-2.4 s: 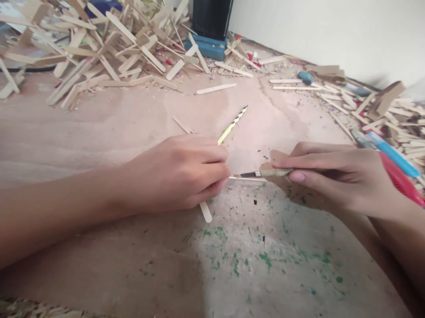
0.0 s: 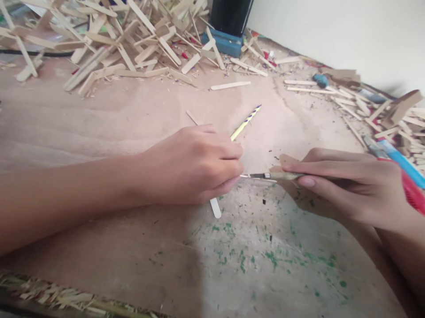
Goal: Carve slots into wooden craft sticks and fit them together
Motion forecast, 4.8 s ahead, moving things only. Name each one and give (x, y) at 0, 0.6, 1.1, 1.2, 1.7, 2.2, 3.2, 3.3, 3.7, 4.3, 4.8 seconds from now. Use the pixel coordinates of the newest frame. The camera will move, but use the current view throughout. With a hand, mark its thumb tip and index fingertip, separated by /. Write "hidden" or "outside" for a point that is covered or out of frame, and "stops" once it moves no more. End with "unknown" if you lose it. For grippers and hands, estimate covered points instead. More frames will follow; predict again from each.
wooden-handled carving chisel: (303, 176) (301, 177) (299, 177) (299, 177) (294, 181) (297, 179) (297, 179) (296, 179) (297, 177) (292, 184) (289, 184)
wooden craft stick with a partly carved slot: (245, 177) (245, 176) (244, 176) (244, 176) (245, 177) (245, 177) (244, 178) (244, 178) (240, 178) (236, 176) (234, 173)
left hand: (238, 172)/(223, 179) (239, 172)/(223, 179) (238, 172)/(223, 179) (238, 172)/(222, 179) (240, 174)/(225, 179) (238, 172)/(226, 179) (240, 173)/(228, 177) (238, 174)/(226, 178) (230, 172)/(218, 176) (225, 164)/(213, 171) (225, 163)/(219, 172)
right hand: (295, 180)/(283, 162) (295, 183)/(281, 164) (294, 184)/(279, 164) (295, 184)/(280, 163) (289, 190)/(271, 170) (291, 185)/(278, 162) (290, 188)/(285, 167) (288, 186)/(283, 165) (290, 182)/(278, 162) (288, 185)/(277, 169) (286, 188)/(272, 168)

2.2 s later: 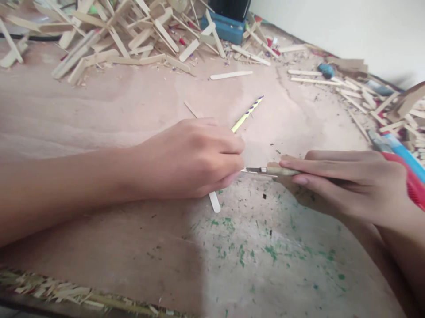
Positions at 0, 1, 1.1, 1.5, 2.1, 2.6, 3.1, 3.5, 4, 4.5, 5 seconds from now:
wooden-handled carving chisel: (300, 172) (300, 173) (299, 173) (301, 171) (295, 177) (291, 177) (289, 179) (290, 179) (285, 181) stops
wooden craft stick with a partly carved slot: (246, 171) (245, 172) (245, 172) (240, 172) (236, 169) (234, 166) stops
left hand: (239, 166)/(226, 173) (241, 167)/(228, 172) (239, 168)/(226, 172) (230, 166)/(217, 170) (225, 158)/(213, 165) (225, 156)/(218, 166) (225, 160)/(217, 168) (224, 159)/(215, 167) (228, 162)/(214, 167) stops
right hand: (293, 179)/(281, 155) (292, 182)/(289, 159) (290, 180)/(287, 158) (292, 176)/(281, 154) (290, 180)/(280, 161) (288, 183)/(275, 161) (289, 183)/(271, 165) (292, 181)/(274, 168) (288, 183)/(277, 178) (281, 181)/(272, 176) (284, 182)/(274, 176)

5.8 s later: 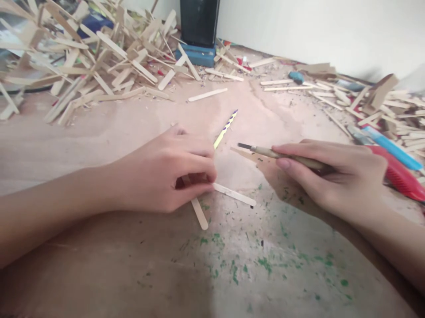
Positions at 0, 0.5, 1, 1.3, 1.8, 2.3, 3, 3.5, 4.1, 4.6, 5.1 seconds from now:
wooden-handled carving chisel: (290, 157) (292, 149) (333, 137) (332, 159) (318, 200) (307, 204) (302, 191) (299, 200) (295, 210) (291, 208) (290, 205)
wooden craft stick with a partly carved slot: (222, 189) (234, 198) (232, 200) (234, 201) (235, 203) (236, 204) (237, 203) (237, 203) stops
left hand: (210, 178)/(203, 187) (218, 190)/(221, 203) (223, 194)/(221, 208) (222, 194)/(220, 208) (223, 196)/(219, 207) (223, 193)/(218, 207) (227, 204)/(213, 213) (225, 202)/(213, 211) (228, 193)/(221, 202) (224, 190)/(224, 199) (224, 195)/(233, 198)
right hand: (280, 157)/(270, 154) (282, 154)/(273, 145) (296, 155)/(302, 137) (297, 163)/(306, 155) (297, 207)/(291, 190) (276, 232)/(263, 205) (253, 199)/(254, 210) unknown

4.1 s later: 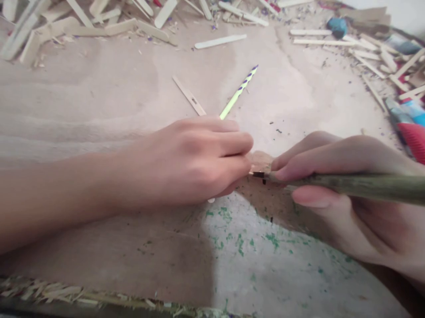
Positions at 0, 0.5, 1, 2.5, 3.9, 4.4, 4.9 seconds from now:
wooden-handled carving chisel: (345, 185) (336, 182) (335, 178) (320, 178) hidden (411, 143) (388, 161)
wooden craft stick with a partly carved slot: (252, 173) (252, 173) (252, 174) (251, 173) (249, 181) stops
left hand: (244, 164)/(230, 176) (239, 161)/(235, 173) (239, 166)/(245, 173) (238, 165)/(239, 173) (239, 176)/(230, 185) (242, 177)/(235, 185) (241, 174)/(231, 186)
right hand: (280, 197)/(283, 188) (277, 193)/(274, 184) (280, 183)/(274, 188) (288, 187)/(280, 175) unknown

